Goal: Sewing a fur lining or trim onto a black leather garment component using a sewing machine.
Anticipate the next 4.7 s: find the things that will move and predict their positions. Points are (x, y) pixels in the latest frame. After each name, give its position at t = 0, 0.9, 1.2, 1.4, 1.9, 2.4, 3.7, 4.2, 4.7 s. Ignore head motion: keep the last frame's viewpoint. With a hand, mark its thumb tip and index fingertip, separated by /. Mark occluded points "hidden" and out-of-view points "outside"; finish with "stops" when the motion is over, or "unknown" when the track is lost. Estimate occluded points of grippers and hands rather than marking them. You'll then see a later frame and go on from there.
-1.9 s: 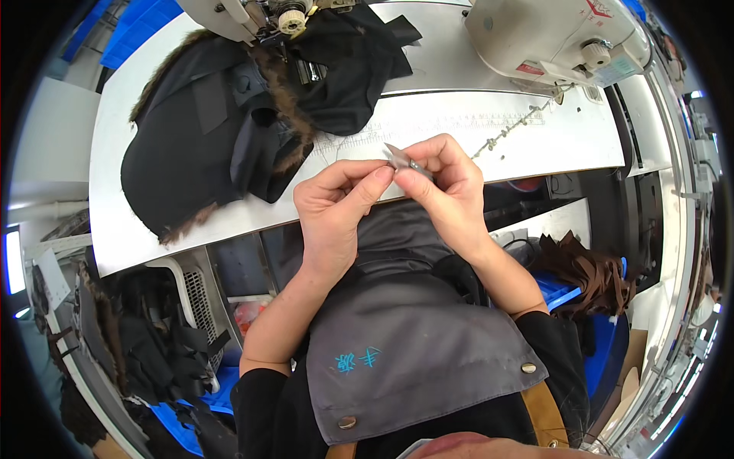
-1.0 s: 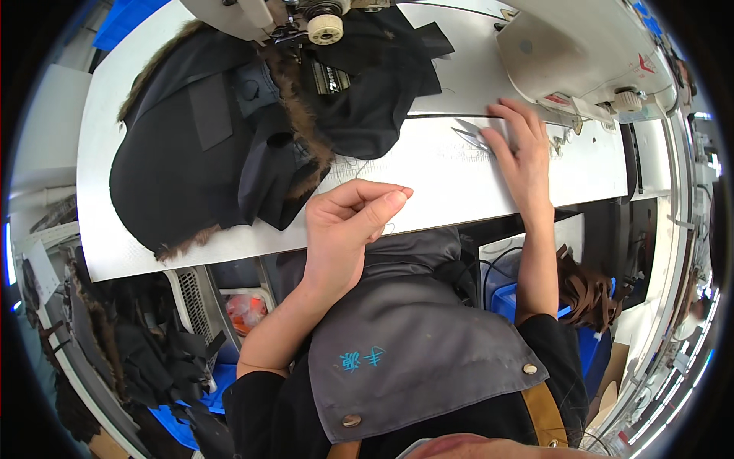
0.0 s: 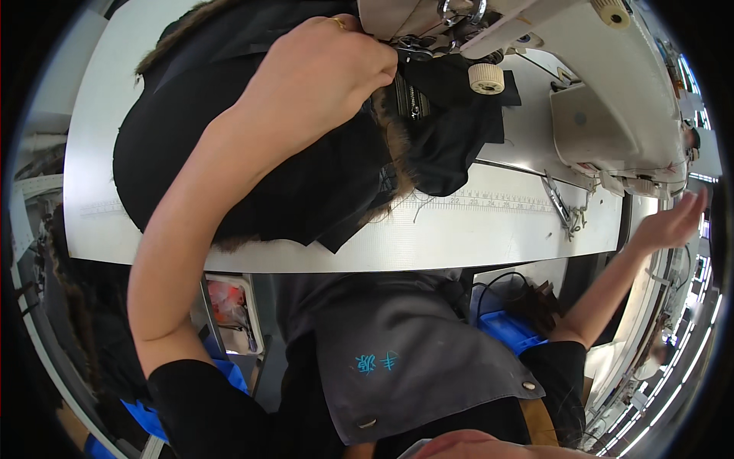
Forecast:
left hand: (382, 72)/(379, 64) (370, 59)/(360, 50) (372, 60)/(366, 51) (371, 65)/(363, 58) (375, 62)/(373, 57) (378, 63)/(376, 59) (371, 59)/(364, 62) (377, 59)/(368, 61) (383, 58)/(376, 58)
right hand: (687, 190)/(699, 192) (677, 191)/(670, 175) (672, 200)/(669, 189) (463, 100)/(455, 84) (437, 81)/(438, 69) (440, 82)/(440, 70) (439, 81)/(442, 71) (437, 78)/(440, 70) (429, 69)/(426, 58)

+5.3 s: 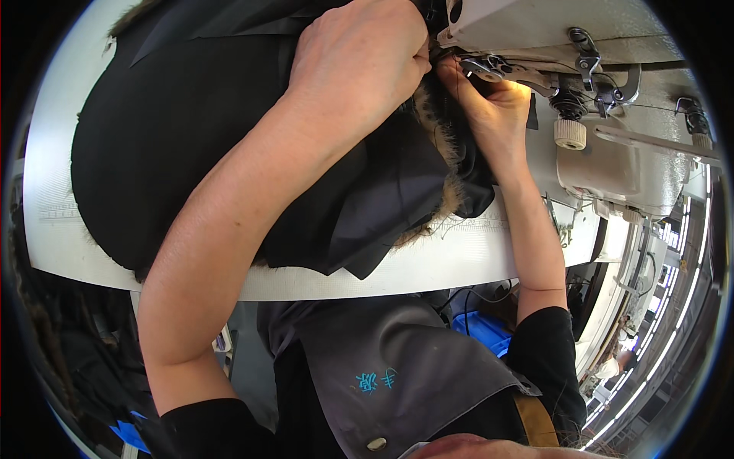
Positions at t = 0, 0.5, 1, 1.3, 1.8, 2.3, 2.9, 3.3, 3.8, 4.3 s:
left hand: (414, 59)/(407, 49) (408, 64)/(407, 53) (417, 81)/(413, 61) (419, 68)/(410, 58) (405, 54)/(399, 59) (402, 56)/(396, 61) (410, 58)/(397, 63) stops
right hand: (446, 72)/(438, 59) (448, 78)/(441, 70) (442, 80)/(435, 74) (446, 80)/(440, 70) (472, 72)/(467, 71) (471, 72)/(467, 71) (471, 72)/(466, 74) (472, 73)/(467, 71) stops

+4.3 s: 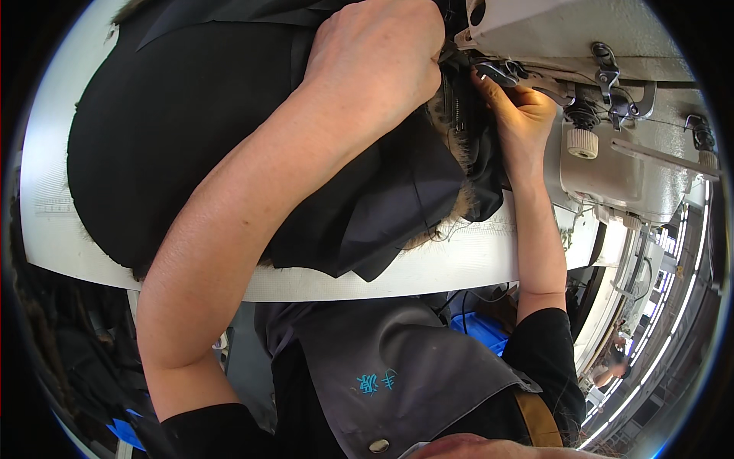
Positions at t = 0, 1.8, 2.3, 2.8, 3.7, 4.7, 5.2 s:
right hand: (481, 75)/(475, 70) (476, 76)/(473, 71) (473, 79)/(470, 76) (469, 75)/(465, 76) (452, 76)/(448, 59) (478, 69)/(475, 80) (475, 69)/(479, 90)

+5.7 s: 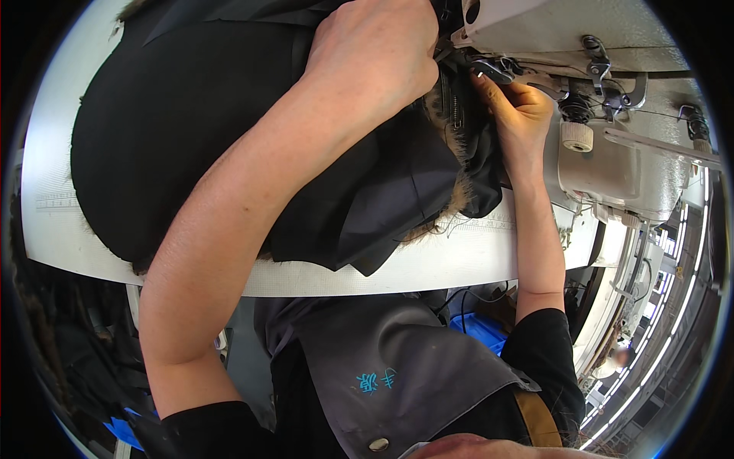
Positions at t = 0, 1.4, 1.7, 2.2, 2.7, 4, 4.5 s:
left hand: (408, 58)/(399, 60) (417, 59)/(404, 63) (420, 60)/(405, 63) (422, 60)/(408, 60) (416, 55)/(406, 55) (418, 59)/(408, 62) (423, 58)/(414, 59)
right hand: (475, 71)/(479, 89) (477, 69)/(477, 87) (470, 79)/(472, 78) (472, 77)/(470, 75) (472, 81)/(475, 82) (470, 73)/(466, 66) (447, 74)/(444, 58)

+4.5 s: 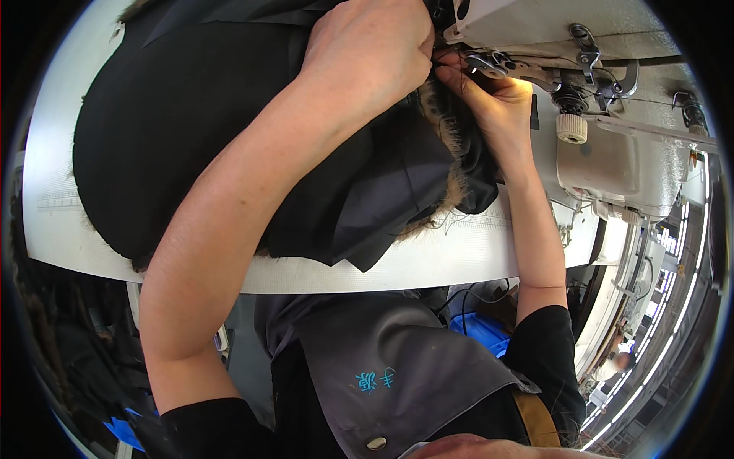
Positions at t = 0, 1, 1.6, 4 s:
right hand: (442, 72)/(438, 57) (466, 109)/(468, 96) (481, 107)/(481, 94) unknown

